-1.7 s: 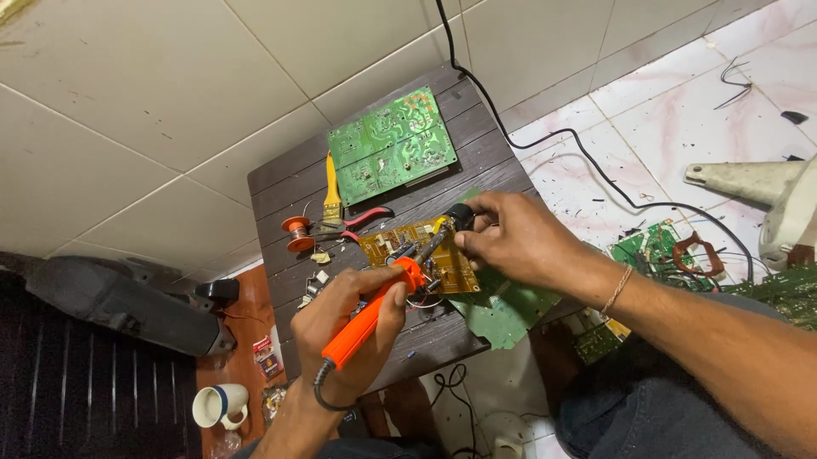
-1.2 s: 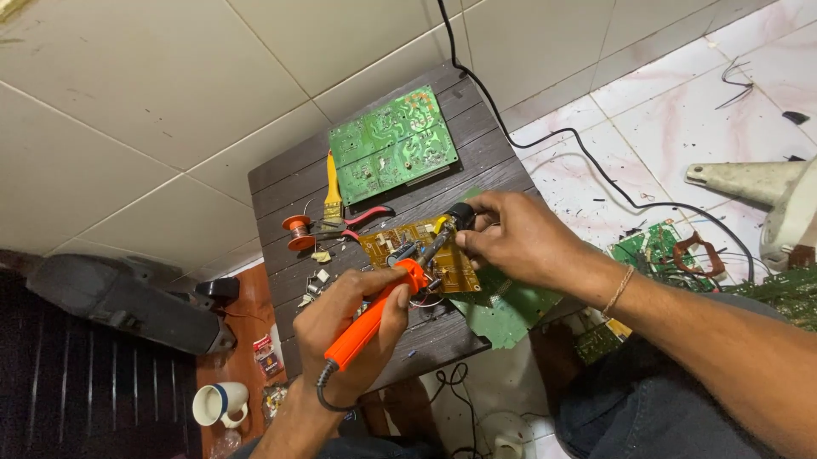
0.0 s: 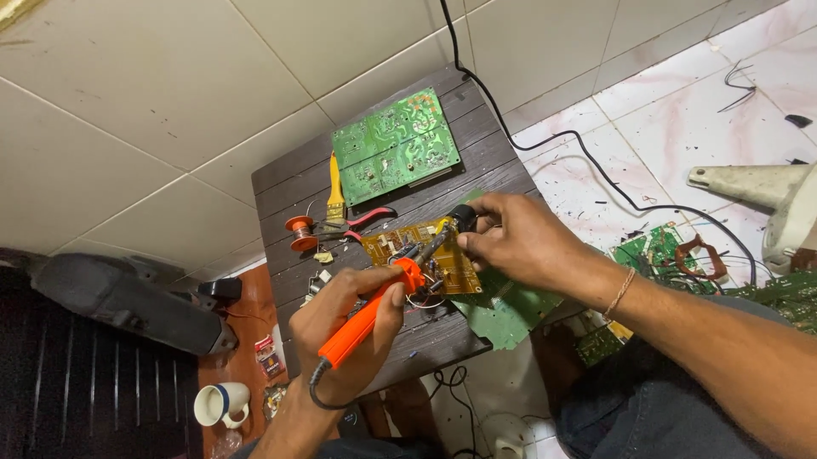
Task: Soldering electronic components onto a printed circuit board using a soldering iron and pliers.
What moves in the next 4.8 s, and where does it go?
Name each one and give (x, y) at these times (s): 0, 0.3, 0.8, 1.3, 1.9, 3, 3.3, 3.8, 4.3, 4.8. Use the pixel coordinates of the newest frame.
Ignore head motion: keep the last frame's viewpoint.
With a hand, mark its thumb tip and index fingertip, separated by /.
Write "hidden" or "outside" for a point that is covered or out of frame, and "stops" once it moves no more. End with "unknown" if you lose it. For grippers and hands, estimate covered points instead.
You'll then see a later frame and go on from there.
orange soldering iron: (380, 301) (381, 302) (385, 303) (362, 304) (261, 300) (222, 300) (226, 303) (236, 301) (239, 304) (259, 317)
left hand: (398, 286)/(397, 276) (399, 287)/(398, 278) (400, 290)/(400, 280) (377, 288)/(379, 277) (267, 286)/(269, 267) (220, 286)/(219, 271) (224, 291)/(225, 275) (239, 291)/(236, 273) (246, 293)/(239, 272) (262, 307)/(269, 285)

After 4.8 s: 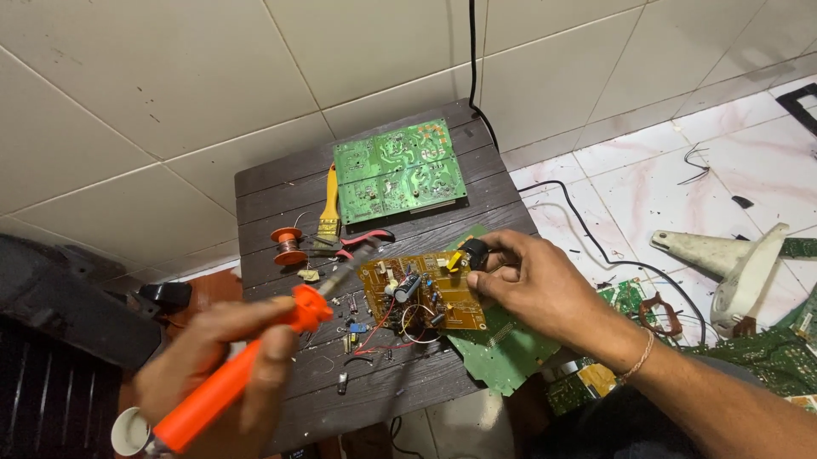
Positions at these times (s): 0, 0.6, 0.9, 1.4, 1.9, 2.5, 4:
orange soldering iron: (272, 340) (394, 350) (396, 344) (399, 342) (387, 337) (400, 336) (234, 295)
left hand: (279, 329)/(286, 304) (415, 351)/(412, 333) (416, 344)/(409, 324) (419, 345)/(411, 323) (404, 338)/(403, 317) (420, 338)/(412, 318) (247, 277)/(249, 301)

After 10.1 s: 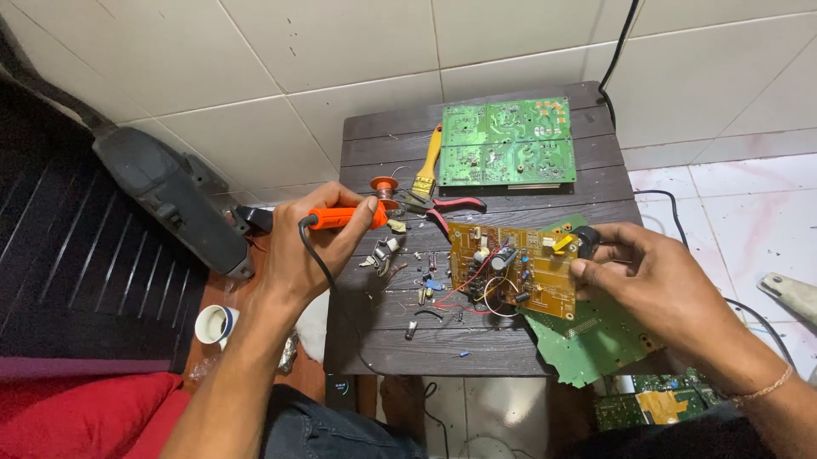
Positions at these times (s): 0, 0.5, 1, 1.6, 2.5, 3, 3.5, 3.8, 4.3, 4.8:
orange soldering iron: (356, 217) (359, 217) (359, 217) (376, 224) (487, 267) (496, 271) (511, 281) (511, 291) (517, 297) (513, 297)
left hand: (372, 202)/(369, 217) (375, 203)/(370, 217) (375, 202)/(370, 217) (390, 204)/(391, 224) (515, 255)/(510, 263) (521, 261)/(516, 263) (538, 271)/(525, 264) (535, 288)/(521, 273) (540, 297)/(527, 279) (537, 293)/(524, 282)

